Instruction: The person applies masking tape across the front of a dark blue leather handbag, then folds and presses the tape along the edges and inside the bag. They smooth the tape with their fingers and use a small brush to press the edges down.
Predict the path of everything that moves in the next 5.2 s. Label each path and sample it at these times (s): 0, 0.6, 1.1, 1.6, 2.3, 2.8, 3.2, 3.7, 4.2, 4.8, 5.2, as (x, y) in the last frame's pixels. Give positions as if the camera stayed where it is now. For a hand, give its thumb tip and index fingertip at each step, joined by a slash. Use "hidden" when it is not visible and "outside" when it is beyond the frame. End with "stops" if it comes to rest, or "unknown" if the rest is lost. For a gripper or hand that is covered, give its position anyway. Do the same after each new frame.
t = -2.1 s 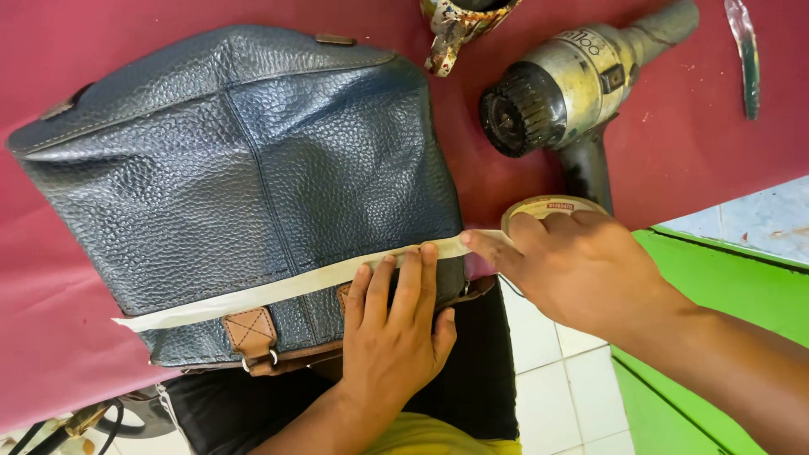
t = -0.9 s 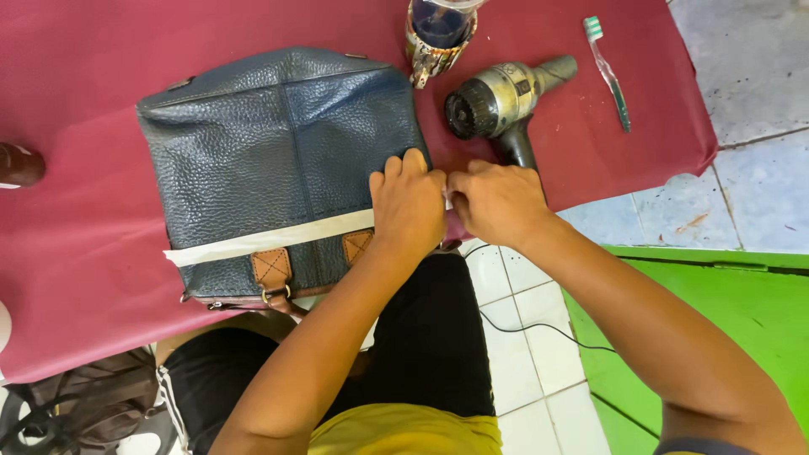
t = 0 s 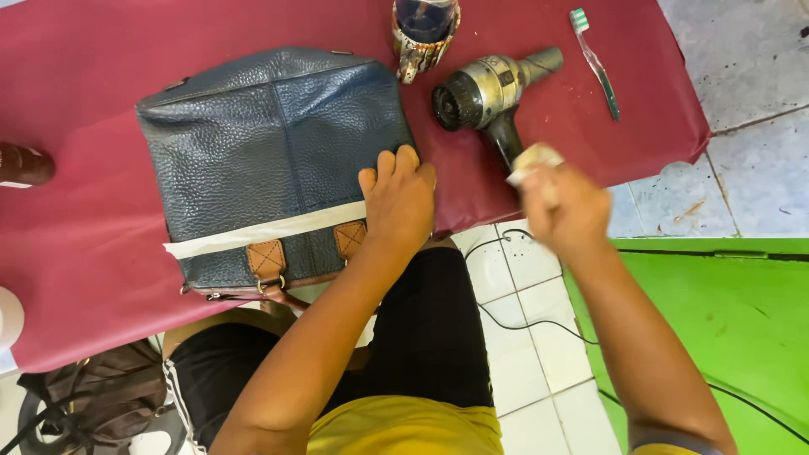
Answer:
dark blue leather handbag: (281, 171) (281, 171) (281, 171) (281, 171) (281, 171) (281, 171) (281, 171) (281, 171) (289, 164) (289, 166) (281, 240)
beige masking tape roll: (536, 167) (571, 131) (566, 147) stops
strip of masking tape: (297, 225) (292, 225) (298, 226) (301, 220) (284, 226) (281, 221) (267, 225) (252, 224) (254, 208) (272, 215) (257, 255)
left hand: (424, 191)/(424, 194) (407, 225)/(385, 207) (177, 271)/(161, 259) (168, 243)/(154, 221) (271, 257)/(264, 262) (298, 284)/(291, 285) (294, 284)/(291, 285) (295, 286)/(290, 286) (228, 227)/(207, 208) (178, 205)/(195, 215) (117, 287)/(134, 297)
right hand: (512, 174)/(517, 176) (530, 136)/(544, 113) (425, 202)/(428, 192) (420, 170)/(422, 155) (318, 235)/(308, 220) (298, 221)/(298, 217) (277, 228)/(291, 225) (261, 226)/(279, 227) (261, 216)/(289, 208) (329, 199)/(309, 185) (356, 221)/(348, 209)

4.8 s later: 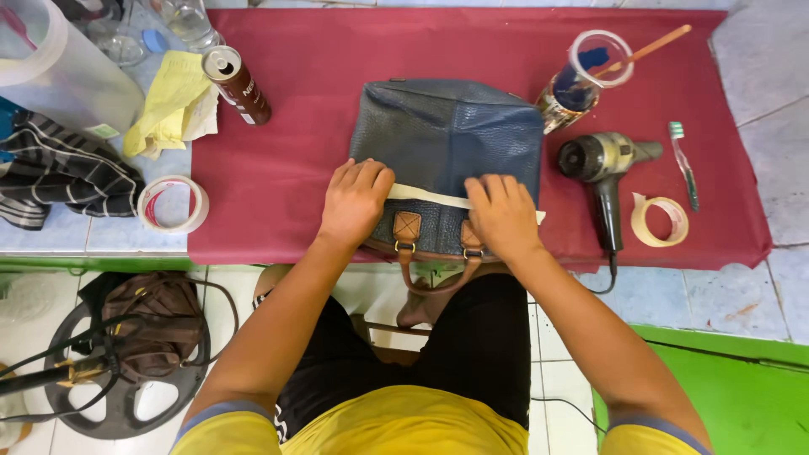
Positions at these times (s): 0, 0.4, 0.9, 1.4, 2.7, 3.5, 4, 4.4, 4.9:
dark blue leather handbag: (445, 169) (445, 213) (471, 437) (449, 425) (438, 403) outside (453, 452) (450, 441) (446, 438)
strip of masking tape: (436, 197) (458, 210) (459, 394) (431, 384) (414, 353) (456, 438) (432, 401) (425, 389) (385, 381)
left hand: (379, 168)/(384, 179) (377, 196)/(381, 208) (342, 408)/(366, 389) (346, 396)/(363, 372) (390, 352)/(383, 355) (367, 451)/outside (362, 415)/(377, 391) (355, 403)/(353, 403) (359, 393)/(341, 402)
right hand: (477, 200)/(471, 184) (520, 214)/(525, 201) (562, 414)/(533, 371) (508, 397)/(494, 370) (445, 354)/(455, 357) (545, 442)/(507, 436) (509, 413)/(487, 403) (494, 381)/(483, 370) (404, 372)/(406, 372)

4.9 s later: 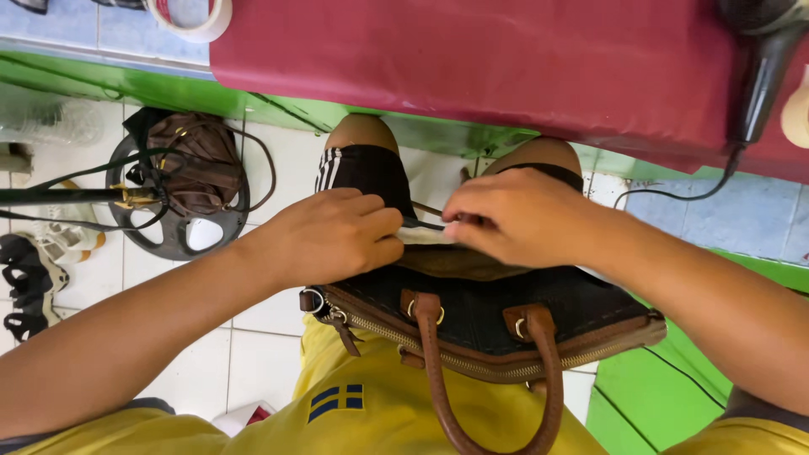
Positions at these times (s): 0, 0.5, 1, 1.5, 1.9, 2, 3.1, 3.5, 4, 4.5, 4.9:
dark blue leather handbag: (480, 306) (471, 313) (469, 318) (464, 319) (467, 318) (465, 317) (471, 316) (471, 307) (471, 301) (476, 291) (475, 279)
strip of masking tape: (427, 235) (402, 235) (397, 237) (385, 237) (385, 239) (386, 237) (417, 221) (441, 224) (472, 227) (493, 217) (479, 206)
left hand: (397, 242)/(375, 247) (383, 275)/(360, 245) (368, 236)/(368, 241) (351, 249)/(350, 252) (347, 248)/(332, 259) (343, 244)/(333, 254) (386, 222)/(381, 226) (406, 214)/(397, 217) (436, 215)/(429, 216) (468, 196)/(451, 204) (463, 206)/(434, 207)
right hand: (451, 229)/(452, 231) (422, 231)/(452, 236) (424, 230)/(449, 238) (424, 225)/(448, 235) (421, 230)/(443, 238) (421, 230)/(445, 239) (431, 223)/(446, 220) (435, 221)/(448, 216) (499, 234)/(503, 230) (500, 222)/(505, 219) (506, 208)/(503, 208)

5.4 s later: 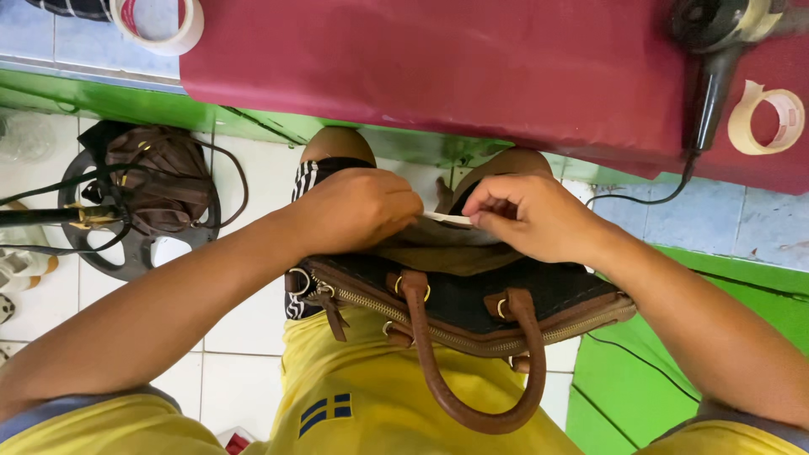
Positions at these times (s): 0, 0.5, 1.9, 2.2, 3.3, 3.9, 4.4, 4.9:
dark blue leather handbag: (458, 283) (457, 282) (454, 305) (454, 307) (450, 289) (457, 298) (460, 291) (460, 289)
strip of masking tape: (449, 219) (440, 216) (433, 223) (433, 224) (448, 231) (464, 241) stops
left hand: (416, 214)/(398, 215) (416, 216)/(406, 216) (416, 223)/(408, 225) (416, 224)/(410, 228) (415, 228)/(408, 228) (450, 222)/(426, 228) (459, 225)/(439, 229) (462, 233)/(432, 231)
right hand: (476, 224)/(472, 220) (463, 220)/(470, 226) (447, 232)/(458, 234) (445, 232)/(459, 236) (480, 223)/(474, 225) (478, 239)/(487, 246) stops

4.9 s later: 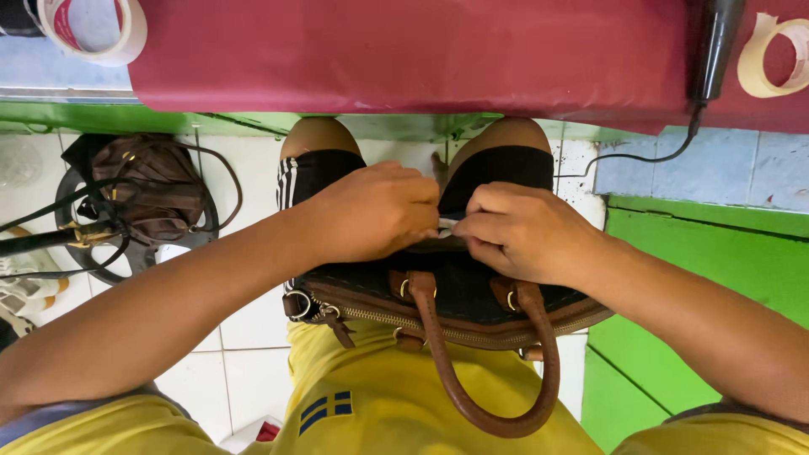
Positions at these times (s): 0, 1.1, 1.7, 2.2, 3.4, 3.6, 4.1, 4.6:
strip of masking tape: (446, 226) (448, 226) (457, 220) (464, 214) (448, 213) (438, 214) (453, 215) (453, 216)
left hand: (445, 225)/(414, 225) (445, 223)/(428, 225) (462, 223)/(443, 217) (461, 239)/(446, 236) (436, 213)/(436, 214) (437, 227)/(439, 216) (431, 217)/(424, 216) (427, 214)/(424, 215)
right hand: (464, 233)/(474, 240) (457, 229)/(462, 226) (468, 220)/(486, 226) (468, 214)/(484, 217) (460, 216)/(472, 217) (455, 213)/(471, 219) (467, 222)/(472, 216) (449, 221)/(465, 224)

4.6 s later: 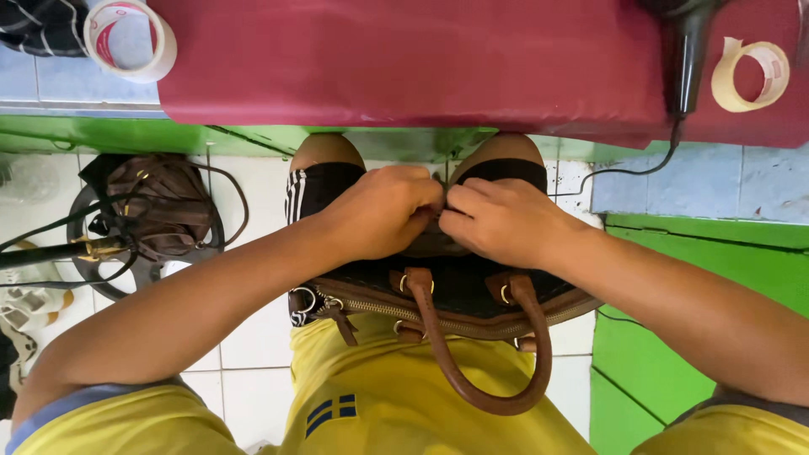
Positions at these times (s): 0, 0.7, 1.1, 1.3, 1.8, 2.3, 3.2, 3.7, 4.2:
dark blue leather handbag: (449, 272) (449, 281) (451, 279) (452, 284) (455, 276) (458, 277) (459, 279) (457, 275) (466, 307)
strip of masking tape: (451, 215) (451, 215) (444, 213) (449, 214) (477, 221) (518, 227) (545, 223) (544, 227) (570, 265)
left hand: (427, 214)/(424, 214) (436, 208)/(435, 207) (436, 218)/(435, 215) (438, 213)/(429, 212) (441, 209)/(427, 218) (487, 216)/(470, 219) (546, 228)/(518, 227) (541, 229)/(515, 228) (561, 255)/(531, 259)
right hand: (447, 218)/(462, 222) (446, 218)/(449, 216) (454, 217)/(458, 212) (457, 216)/(461, 214) (498, 232)/(504, 226) (519, 246)/(525, 215) (552, 245)/(557, 225) (548, 244)/(552, 228) (567, 300)/(597, 280)

